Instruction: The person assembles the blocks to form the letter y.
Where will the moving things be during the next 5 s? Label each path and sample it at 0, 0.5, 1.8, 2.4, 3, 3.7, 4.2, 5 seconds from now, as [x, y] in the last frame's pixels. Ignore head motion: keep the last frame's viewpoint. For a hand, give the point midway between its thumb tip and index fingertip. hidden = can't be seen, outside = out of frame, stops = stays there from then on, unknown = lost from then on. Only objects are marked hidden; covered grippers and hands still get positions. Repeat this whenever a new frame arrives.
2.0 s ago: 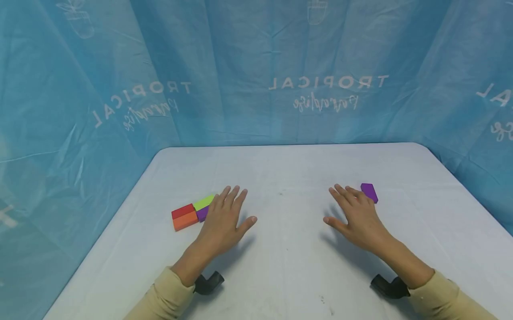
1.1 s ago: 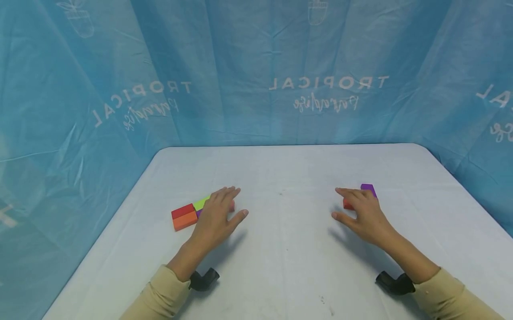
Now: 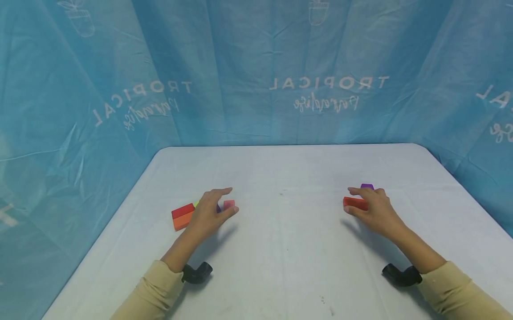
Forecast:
right hand: [341, 199] [345, 200] [351, 202] [350, 202] [350, 203] [350, 204] [350, 205] [345, 205]

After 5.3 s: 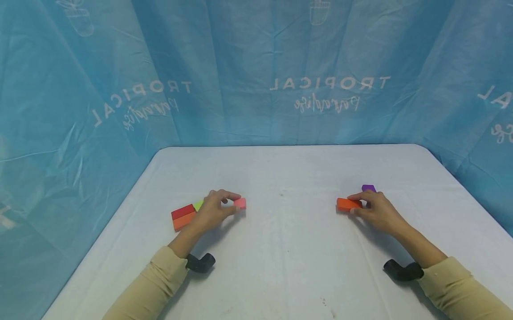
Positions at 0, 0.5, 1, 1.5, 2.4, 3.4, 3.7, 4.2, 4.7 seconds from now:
pink block: [240, 204] [250, 204] [256, 203] [264, 205] [277, 213] [284, 213] stops
orange block: [348, 205] [343, 204] [336, 202] [329, 202] [318, 203] [307, 206] stops
left hand: [234, 204] [245, 204] [251, 203] [258, 204] [270, 213] [278, 213] stops
right hand: [344, 205] [338, 204] [332, 203] [325, 201] [315, 202] [302, 205] stops

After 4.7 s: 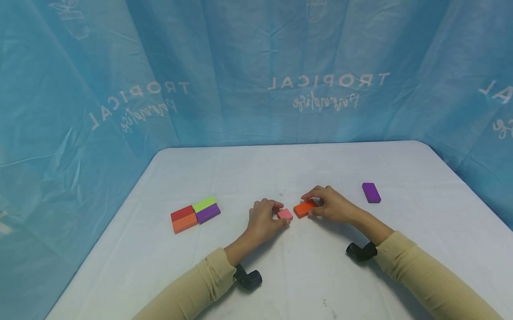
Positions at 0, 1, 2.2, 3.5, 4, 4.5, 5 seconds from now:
right hand: [299, 206] [306, 204] [303, 204] [298, 200] [298, 200] [300, 199] [316, 194]

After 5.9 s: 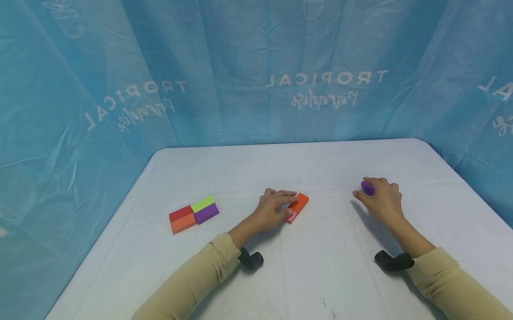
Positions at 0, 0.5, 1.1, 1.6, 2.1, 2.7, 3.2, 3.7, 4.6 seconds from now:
purple block: [368, 188] [368, 188] [371, 190] [371, 190] [370, 190] [370, 190] [368, 189] [357, 186] [332, 185]
right hand: [353, 185] [364, 187] [365, 190] [365, 191] [366, 191] [366, 190] [363, 190] [351, 186] [327, 184]

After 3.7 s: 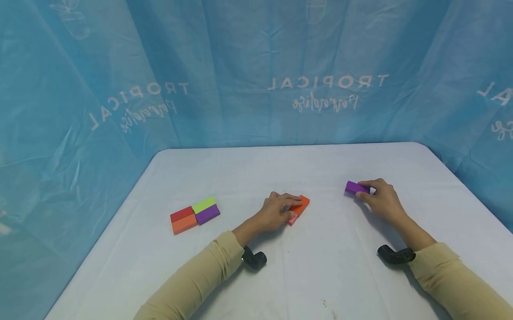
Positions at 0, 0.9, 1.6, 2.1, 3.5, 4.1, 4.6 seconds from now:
purple block: [358, 188] [333, 187] [320, 189] [317, 192] [317, 192] [315, 192] [310, 190]
right hand: [352, 188] [327, 186] [315, 188] [311, 192] [317, 190] [314, 188] [310, 186]

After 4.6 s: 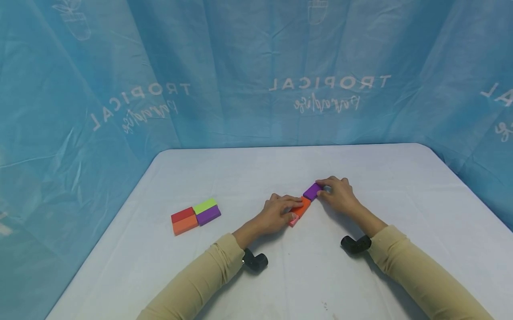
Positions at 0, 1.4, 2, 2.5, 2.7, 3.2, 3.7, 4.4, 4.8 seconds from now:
left hand: [294, 210] [294, 209] [290, 206] [273, 205] [268, 205] [256, 205] [248, 206] [210, 208] [198, 214]
right hand: [311, 187] [309, 187] [307, 189] [301, 197] [299, 200] stops

